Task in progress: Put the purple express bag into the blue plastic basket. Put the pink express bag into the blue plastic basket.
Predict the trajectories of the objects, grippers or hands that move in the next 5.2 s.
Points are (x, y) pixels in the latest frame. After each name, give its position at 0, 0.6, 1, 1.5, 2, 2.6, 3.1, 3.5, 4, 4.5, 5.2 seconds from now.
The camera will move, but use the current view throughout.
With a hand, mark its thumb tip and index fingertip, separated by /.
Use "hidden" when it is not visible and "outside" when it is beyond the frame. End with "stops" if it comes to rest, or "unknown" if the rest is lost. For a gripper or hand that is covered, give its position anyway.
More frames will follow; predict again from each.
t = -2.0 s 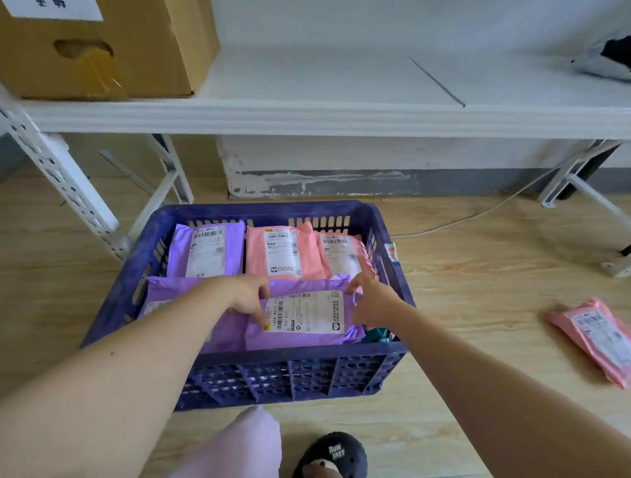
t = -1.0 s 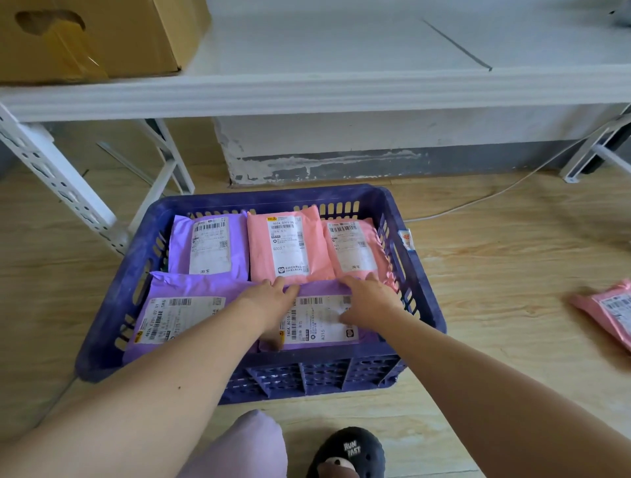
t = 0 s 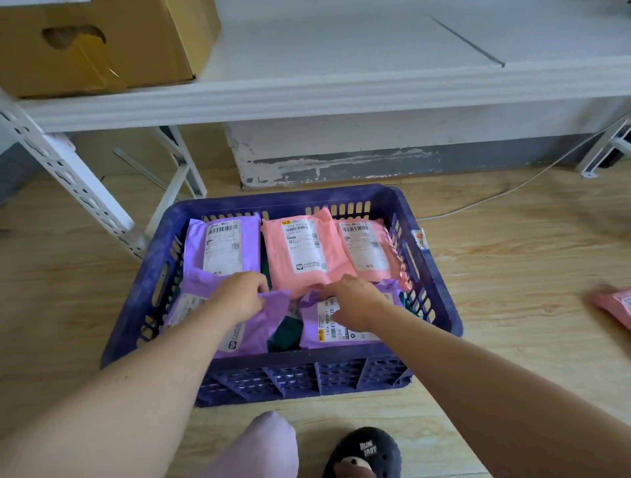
purple express bag: (347, 317) (334, 319) (337, 321) (353, 316) stops
pink express bag: (619, 306) (619, 306) (619, 306) (619, 306) (619, 306) (619, 306) (619, 306) outside outside outside (277, 199)
left hand: (256, 299)/(265, 297) (274, 287)/(269, 272) (283, 315)/(271, 303) (297, 255)/(309, 255) (539, 260)/(556, 267) outside outside outside outside outside/(602, 195) (235, 215)/(223, 208)
right hand: (340, 310)/(316, 293) (325, 294)/(310, 282) (331, 326)/(322, 301) (378, 272)/(363, 254) outside outside outside outside outside outside (352, 210)/(330, 210)

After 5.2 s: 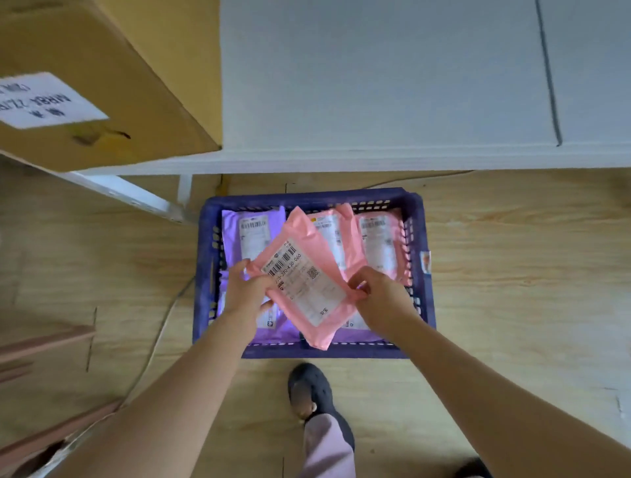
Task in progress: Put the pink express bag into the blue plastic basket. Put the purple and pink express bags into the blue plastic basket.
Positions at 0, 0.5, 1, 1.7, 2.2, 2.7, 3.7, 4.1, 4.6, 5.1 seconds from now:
pink express bag: (304, 279) (256, 301) (252, 310) (264, 313) (247, 309) stops
left hand: (271, 285)/(258, 261) (224, 320)/(218, 317) (239, 349)/(243, 304) (252, 329)/(257, 274) (279, 295)/(284, 258) (437, 298)/(446, 264) outside outside outside outside
right hand: (363, 291)/(346, 285) (299, 288)/(282, 281) (294, 306)/(279, 289) (302, 315)/(291, 280) (312, 292)/(306, 262) (494, 303)/(477, 284) outside outside outside outside

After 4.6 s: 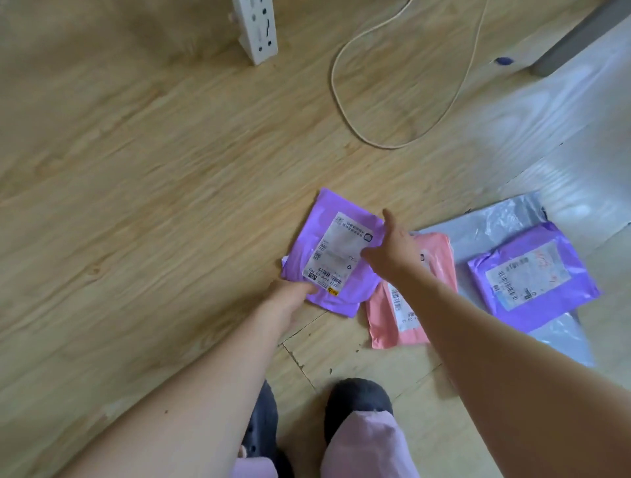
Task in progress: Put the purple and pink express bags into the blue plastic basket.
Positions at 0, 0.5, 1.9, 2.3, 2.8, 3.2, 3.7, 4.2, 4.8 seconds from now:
purple express bag: (335, 252) (347, 244) (300, 271) (114, 317) hidden hidden hidden outside outside
pink express bag: (410, 294) (410, 294) (391, 289) (359, 323) hidden hidden hidden hidden outside
left hand: (318, 288)/(300, 286) (298, 260)/(292, 264) (272, 281)/(271, 263) outside unknown
right hand: (367, 253)/(382, 215) (384, 261)/(381, 253) (426, 313)/(424, 314) (478, 344)/(450, 322) unknown

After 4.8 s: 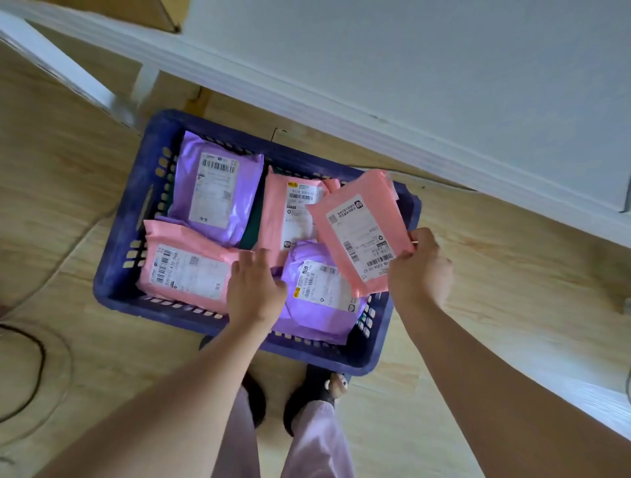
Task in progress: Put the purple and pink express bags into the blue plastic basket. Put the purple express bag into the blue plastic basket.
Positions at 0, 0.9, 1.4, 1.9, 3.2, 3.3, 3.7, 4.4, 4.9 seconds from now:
purple express bag: (319, 292) (331, 303) stops
pink express bag: (363, 234) (313, 266) (241, 200) (203, 183) stops
left hand: (274, 279)/(266, 252) (279, 263)/(280, 206) (207, 209)/(203, 212) (197, 244)/(202, 199) (367, 372)/(397, 308) (464, 468)/(502, 392) outside outside outside
right hand: (414, 258)/(404, 237) (356, 265)/(334, 248) (285, 247)/(283, 201) (230, 237)/(209, 192) (452, 404)/(446, 332) outside/(563, 433) outside outside outside

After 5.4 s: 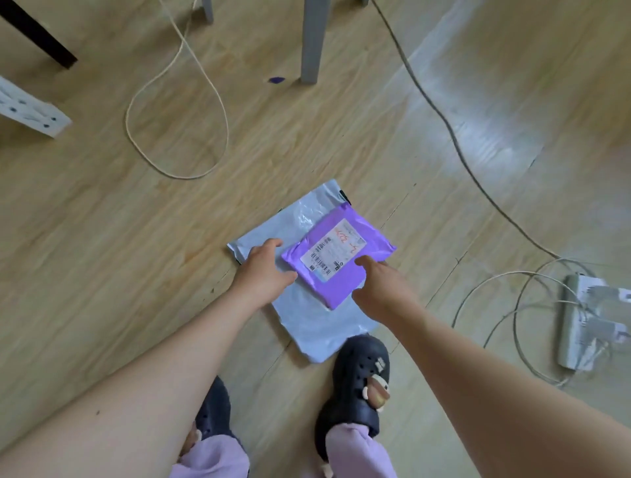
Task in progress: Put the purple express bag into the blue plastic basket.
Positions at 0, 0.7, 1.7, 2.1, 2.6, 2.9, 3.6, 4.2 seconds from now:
purple express bag with orange writing: (337, 253) (335, 256) outside outside hidden outside outside outside
left hand: (293, 274)/(280, 243) (291, 239)/(296, 243) unknown
right hand: (363, 287)/(358, 254) (373, 264)/(350, 216) unknown

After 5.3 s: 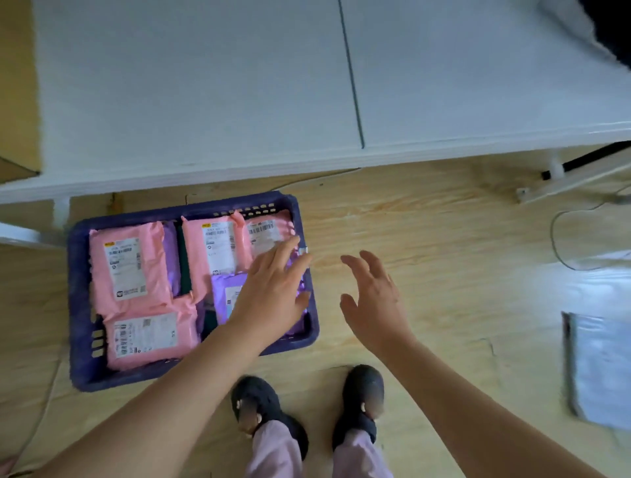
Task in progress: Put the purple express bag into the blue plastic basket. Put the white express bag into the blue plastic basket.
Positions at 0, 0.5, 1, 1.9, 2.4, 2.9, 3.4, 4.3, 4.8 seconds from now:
white express bag: (601, 371) (601, 371) (601, 371) (601, 371) (607, 373) (623, 362) outside (563, 305) (358, 289)
left hand: (295, 315)/(301, 271) (610, 340)/outside outside outside (624, 368)/(589, 359) (615, 356)/(607, 348) outside (593, 401)/(537, 361) (285, 307)/(271, 291)
right hand: (347, 294)/(341, 253) outside outside outside outside outside outside outside (442, 282)/(441, 277)

